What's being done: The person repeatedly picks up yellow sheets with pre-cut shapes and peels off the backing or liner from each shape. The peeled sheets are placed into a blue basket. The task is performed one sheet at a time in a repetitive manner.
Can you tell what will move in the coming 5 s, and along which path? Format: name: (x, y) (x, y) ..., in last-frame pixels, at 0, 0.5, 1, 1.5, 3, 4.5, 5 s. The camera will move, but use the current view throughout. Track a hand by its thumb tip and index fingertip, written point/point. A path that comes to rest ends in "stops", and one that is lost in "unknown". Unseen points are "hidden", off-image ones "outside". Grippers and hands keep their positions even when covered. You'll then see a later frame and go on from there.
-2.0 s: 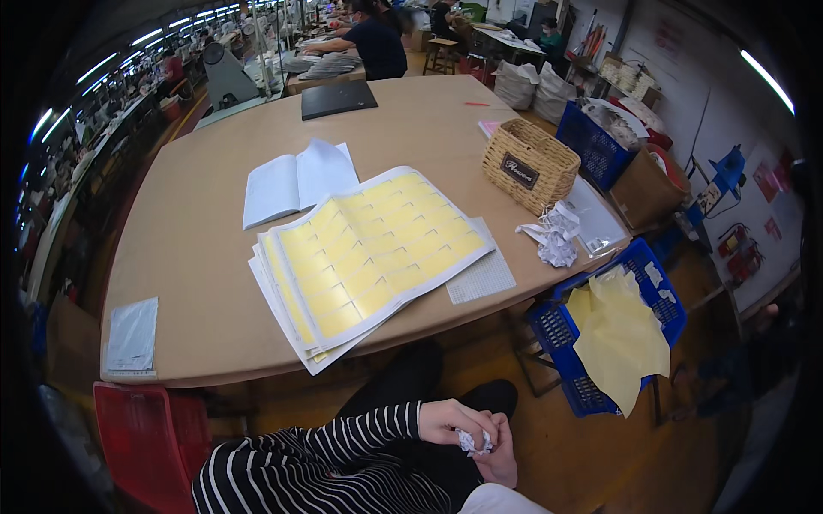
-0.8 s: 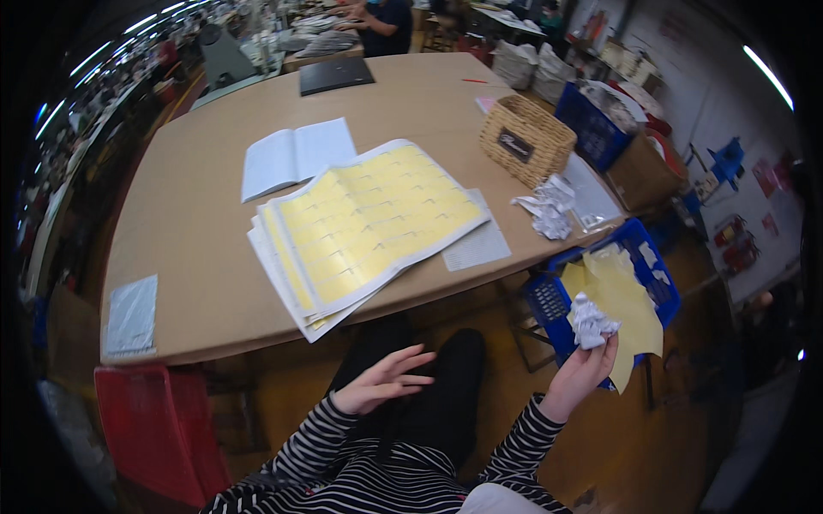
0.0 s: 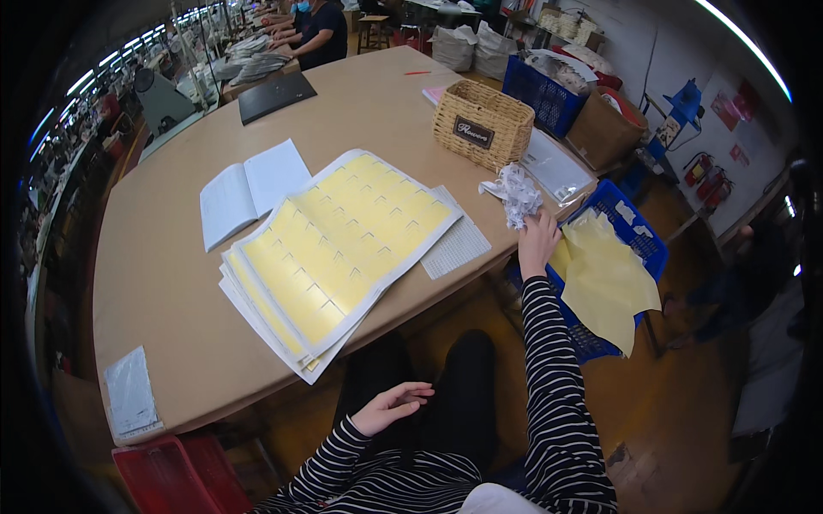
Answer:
yellow pre-cut sheet: (342, 247) (342, 247) (341, 247) (339, 247) (465, 359) (478, 350) (484, 357)
left hand: (417, 405)/(429, 384) (328, 349)/(330, 337) (321, 345)/(285, 320) (269, 335)/(269, 337) (428, 377)/(430, 368) (459, 386)/(462, 377) (458, 382)/(452, 382)
right hand: (526, 227)/(529, 217) (500, 295)/(503, 290) (524, 347)/(525, 343) (533, 363)/(534, 361) (524, 387)/(530, 383) (463, 393)/(466, 387) (456, 393)/(459, 383)

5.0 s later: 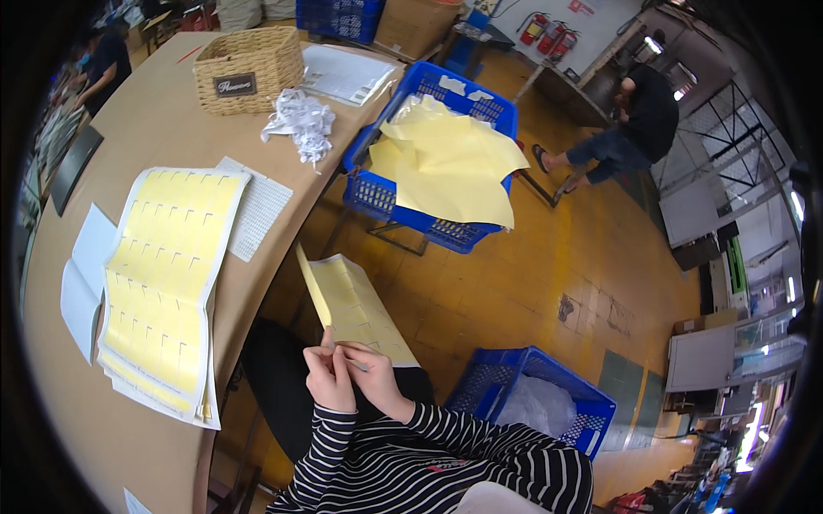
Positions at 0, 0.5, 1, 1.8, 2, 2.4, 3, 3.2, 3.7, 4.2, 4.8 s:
yellow pre-cut sheet: (350, 306) (352, 308) (351, 310) (335, 309) (333, 309) (334, 308) (333, 311) (332, 306) (328, 306) (341, 314) (353, 314)
bunch of white liner strips: hidden hidden hidden hidden hidden hidden (346, 347) (348, 340) (384, 307) (329, 356) (360, 349)
left hand: (335, 349)/(330, 353) (331, 351)/(329, 357) (331, 351)/(327, 356) (322, 350)/(320, 354) (314, 353)/(315, 355) (339, 366)/(328, 344) (321, 371)/(317, 358) (321, 367)/(321, 363) (318, 371)/(313, 368) (340, 384)/(337, 385) (349, 370)/(334, 339)
right hand: (343, 359)/(340, 348) (340, 358)/(339, 348) (338, 358)/(337, 350) (336, 355)/(337, 352) (335, 357)/(335, 352) (340, 364)/(339, 362) (348, 340)/(347, 336) (352, 338)/(350, 334) (394, 310)/(390, 297) (340, 353)/(340, 348) (369, 341)/(363, 338)

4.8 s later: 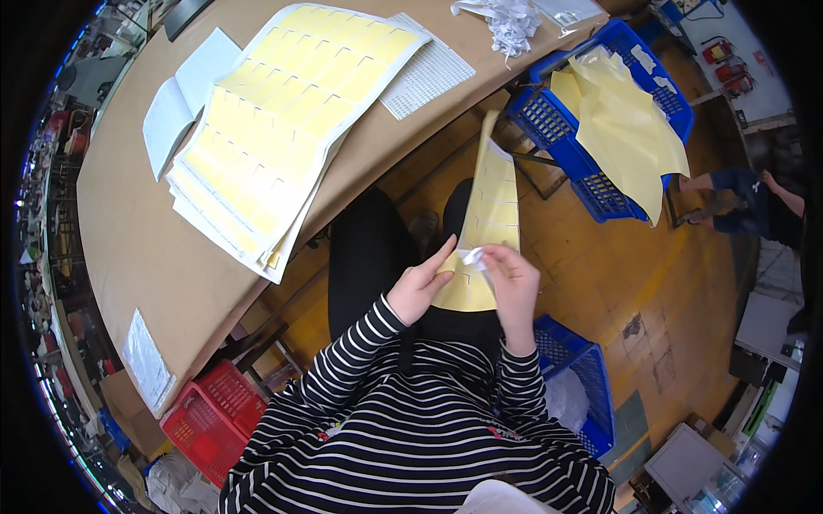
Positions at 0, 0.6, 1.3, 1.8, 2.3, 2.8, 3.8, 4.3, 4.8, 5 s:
yellow pre-cut sheet: (486, 221) (487, 240) (468, 221) (471, 237) (474, 268) (477, 257) (454, 271) (492, 262) (480, 241) (469, 253)
bunch of white liner strips: (475, 260) (583, 253) (495, 252) (552, 264) (576, 272) (494, 255) (571, 275) (488, 248) (462, 264) (468, 279)
left hand: (452, 275)/(451, 236) (443, 276)/(456, 263) (444, 266)/(453, 268) (422, 258)/(432, 255) (407, 275)/(413, 273) (418, 290)/(421, 277) (414, 217)/(423, 200) (449, 248)/(459, 227) (461, 256)/(463, 237) (455, 267)/(462, 253)
right hand: (488, 256)/(484, 250) (604, 255)/(605, 248) (511, 257)/(510, 247) (554, 270)/(578, 249) (615, 265)/(616, 259) (512, 254)/(537, 211) (601, 270)/(620, 252) (482, 249)/(495, 223) (464, 260)/(465, 253) (465, 274)/(465, 265)

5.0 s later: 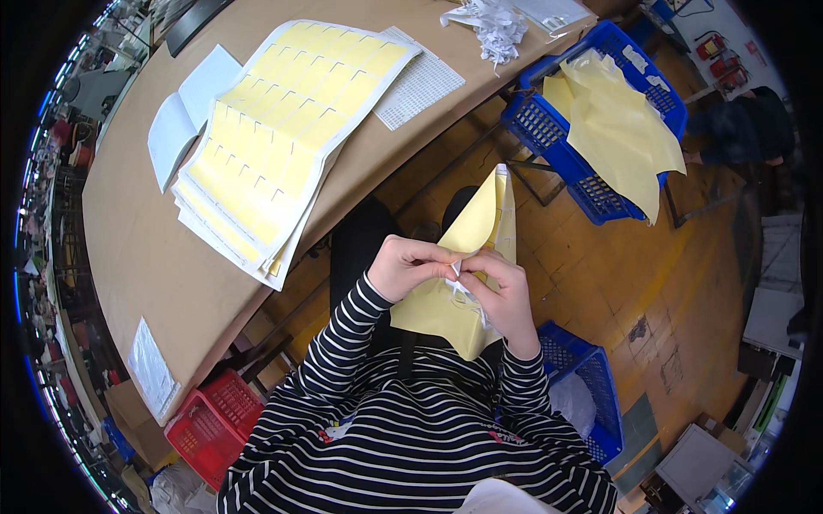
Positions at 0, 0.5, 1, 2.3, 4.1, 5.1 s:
yellow pre-cut sheet: (463, 257) (455, 262) (465, 235) (498, 240) (502, 314) (509, 271)
bunch of white liner strips: (463, 283) (552, 276) (625, 276) (578, 255) (553, 256) (614, 261)
left hand: (451, 272)/(457, 258) (383, 211)/(386, 219) (366, 201)/(379, 197) (440, 284)/(448, 261) (424, 342)/(440, 319) (426, 296)/(437, 281)
right hand: (460, 277)/(459, 269) (577, 258)/(572, 247) (665, 295)/(684, 288) (601, 245)/(602, 230) (565, 234)/(558, 234) (673, 254)/(658, 241)

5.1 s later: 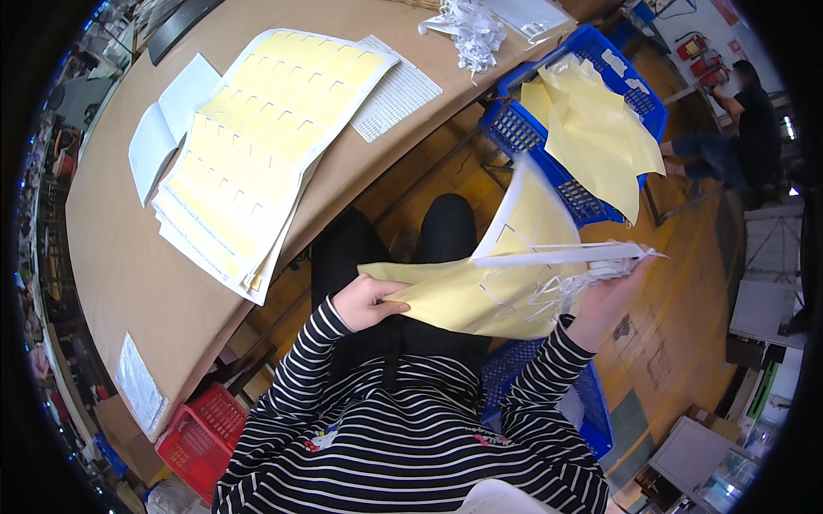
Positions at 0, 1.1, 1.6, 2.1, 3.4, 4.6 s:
yellow pre-cut sheet: (489, 280) (419, 306) (431, 289) (412, 288) (419, 255) (454, 260)
bunch of white liner strips: (594, 266) (614, 297) (534, 278) (461, 243) (483, 252) (662, 337)
left hand: (407, 307)/(417, 291) (375, 288)/(386, 265) (405, 303)/(421, 260) (403, 273)/(413, 252) (386, 262)/(401, 252) (308, 230)/(315, 215)
right hand: (653, 256)/(637, 245) (687, 297)/(679, 273) (522, 298)/(604, 254) (445, 286)/(418, 259) (462, 286)/(489, 235) (680, 340)/(691, 337)

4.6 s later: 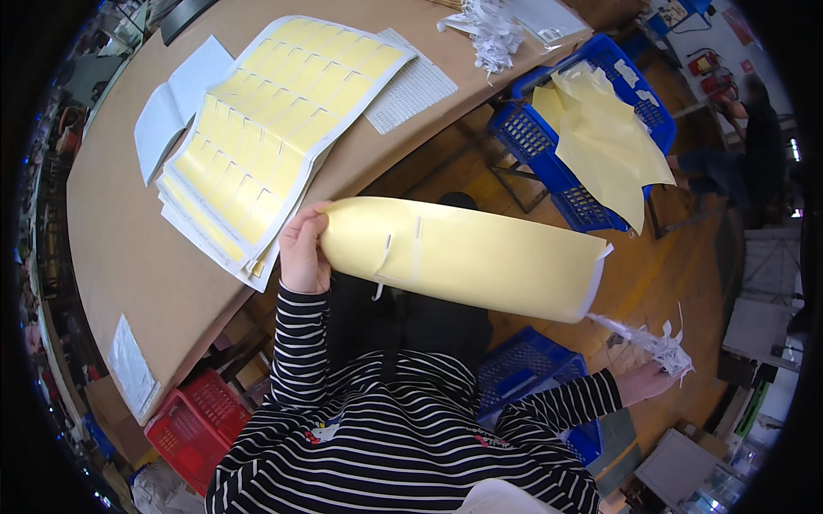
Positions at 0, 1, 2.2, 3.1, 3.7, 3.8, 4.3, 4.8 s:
yellow pre-cut sheet: (460, 257) (457, 236) (424, 213) (403, 235) (495, 211) (512, 221) (447, 247) (433, 225)
bunch of white liner strips: (658, 347) (474, 300) (434, 292) (483, 285) (654, 345) (634, 328) (459, 255) (447, 280)
left hand: (315, 218)/(323, 203) (373, 239)/(383, 251) (404, 306)/(422, 258) (349, 227)/(355, 234) (502, 328)/(488, 316) (486, 339)/(476, 328) (433, 277)/(443, 245) (409, 294)/(435, 273)
right hand: (676, 350)/(686, 349) (477, 282)/(486, 264) (433, 280)/(435, 250) (500, 276)/(518, 268) (699, 360)/(738, 322) (670, 317)/(723, 273) (450, 243)/(444, 196) (424, 281)/(416, 241)

